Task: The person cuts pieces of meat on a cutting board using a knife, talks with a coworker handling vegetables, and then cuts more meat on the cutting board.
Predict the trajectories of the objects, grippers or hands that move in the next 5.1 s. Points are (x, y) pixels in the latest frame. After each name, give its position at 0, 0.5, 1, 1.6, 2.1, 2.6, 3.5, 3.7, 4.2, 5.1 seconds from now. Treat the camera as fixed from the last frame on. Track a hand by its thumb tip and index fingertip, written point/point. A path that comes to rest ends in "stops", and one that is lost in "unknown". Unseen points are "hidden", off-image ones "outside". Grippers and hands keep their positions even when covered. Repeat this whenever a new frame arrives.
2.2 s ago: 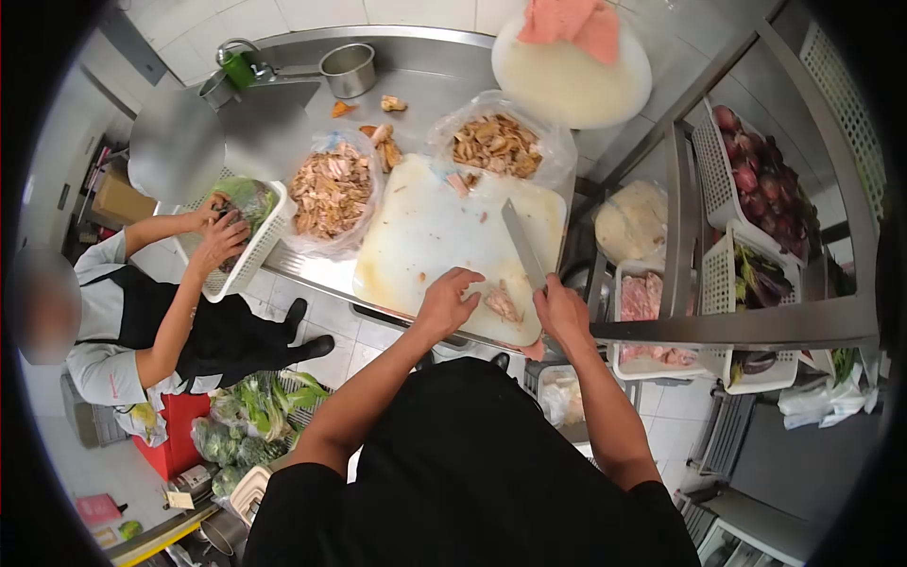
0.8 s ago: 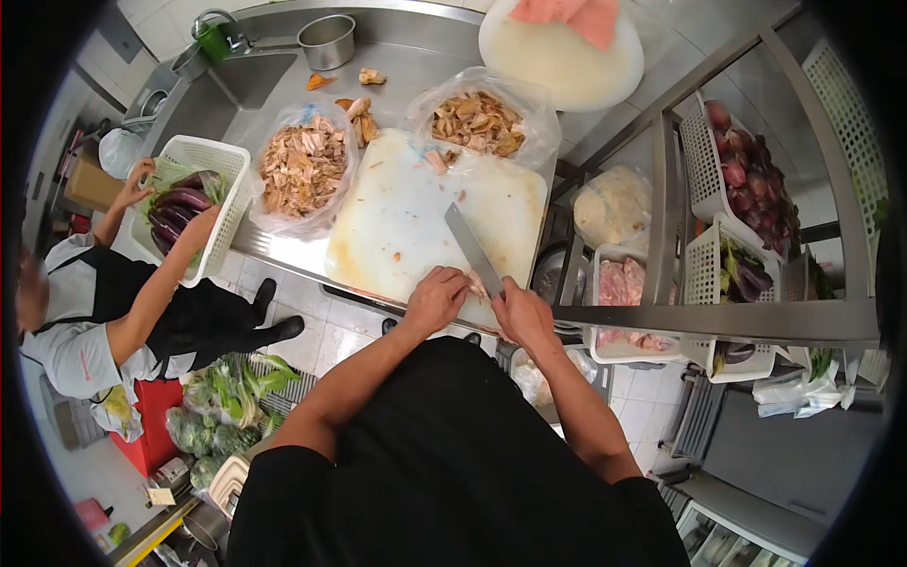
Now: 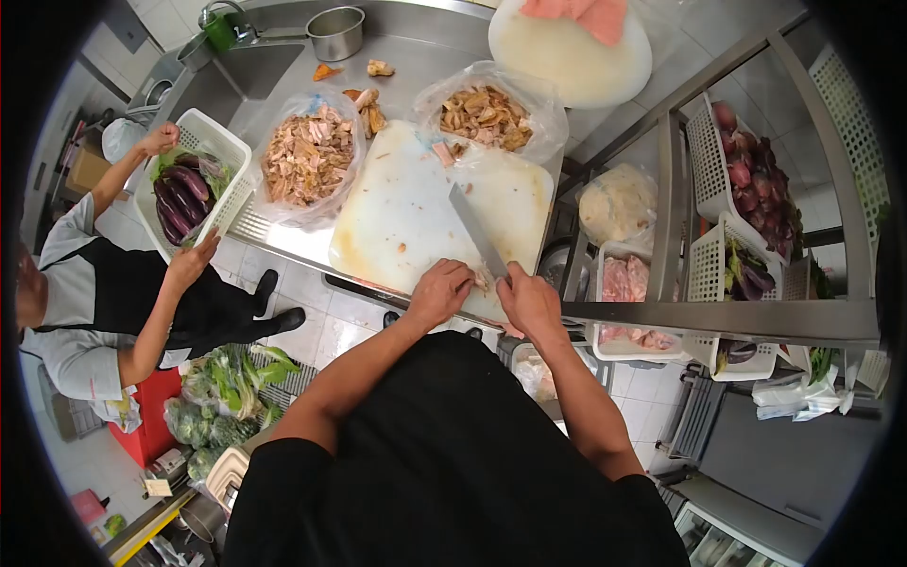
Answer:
left hand: (469, 281)/(471, 274) (413, 219)/(402, 202) (418, 155)/(412, 144) (366, 148)/(333, 139) (304, 161)/(301, 159) (265, 173)/(264, 170) (213, 122)/(204, 124) (182, 31)/(171, 28) (673, 12)/(677, 7) (437, 268)/(434, 256)

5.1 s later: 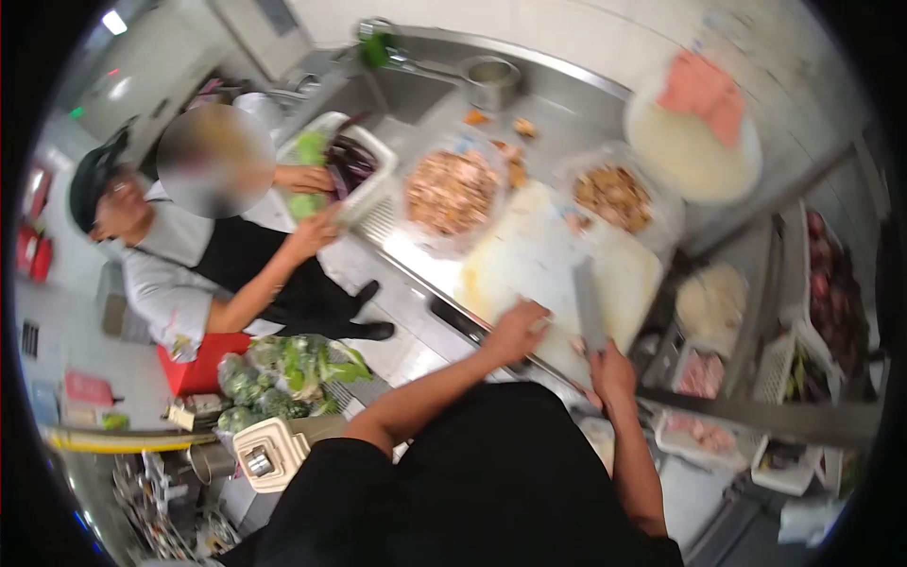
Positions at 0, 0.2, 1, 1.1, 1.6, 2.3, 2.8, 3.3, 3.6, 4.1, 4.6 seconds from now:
steel cleaver: (590, 308) (596, 302) (590, 313) (593, 308) (591, 302) (632, 350) (603, 349) (543, 272) (606, 307) (611, 311) (615, 310)
left hand: (547, 323)/(547, 313) (547, 332)/(549, 325) (570, 342)/(571, 338) (570, 341)/(571, 337) (569, 344)/(570, 341) (572, 329)/(572, 316) (609, 342)/(605, 310) (481, 173)/(459, 152) (492, 208)/(452, 177) (372, 61)/(263, 57) (544, 340)/(546, 314)
right hand: (595, 350)/(602, 342) (600, 348)/(609, 343) (595, 360)/(604, 359) (595, 359)/(603, 358) (594, 350)/(602, 350) (626, 381)/(625, 381) (585, 383)/(583, 385) (547, 315)/(548, 315) (598, 345)/(602, 341) (605, 352)/(609, 344) (614, 350)/(618, 343)

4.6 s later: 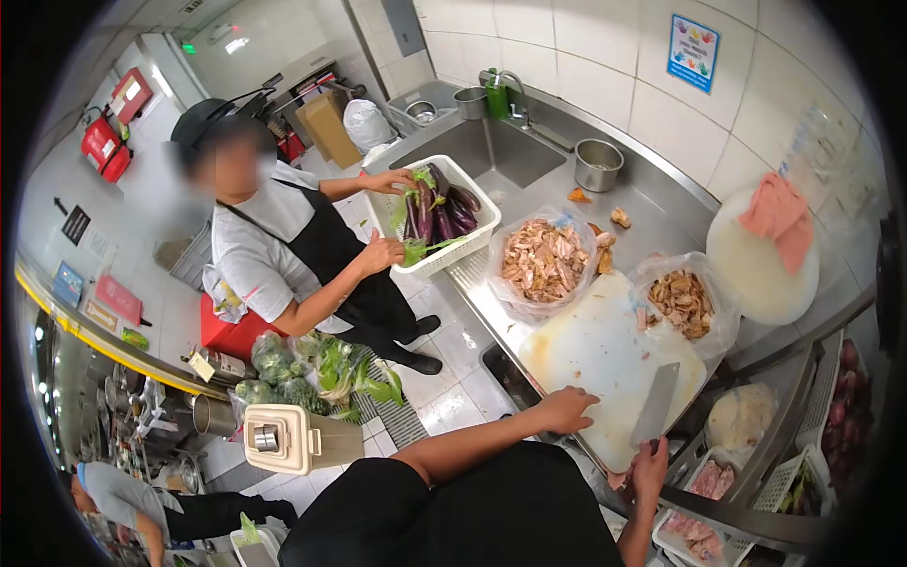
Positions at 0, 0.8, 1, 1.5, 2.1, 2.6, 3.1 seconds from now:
steel cleaver: (656, 405) (661, 425) stops
left hand: (589, 417)/(596, 395) (685, 323)/(685, 317) (710, 325)/(717, 313) (710, 322)/(719, 311) (695, 335)/(706, 321) (698, 318)/(698, 312) (682, 312)/(687, 308)
right hand: (645, 441)/(649, 436) (643, 462)/(654, 459) stops

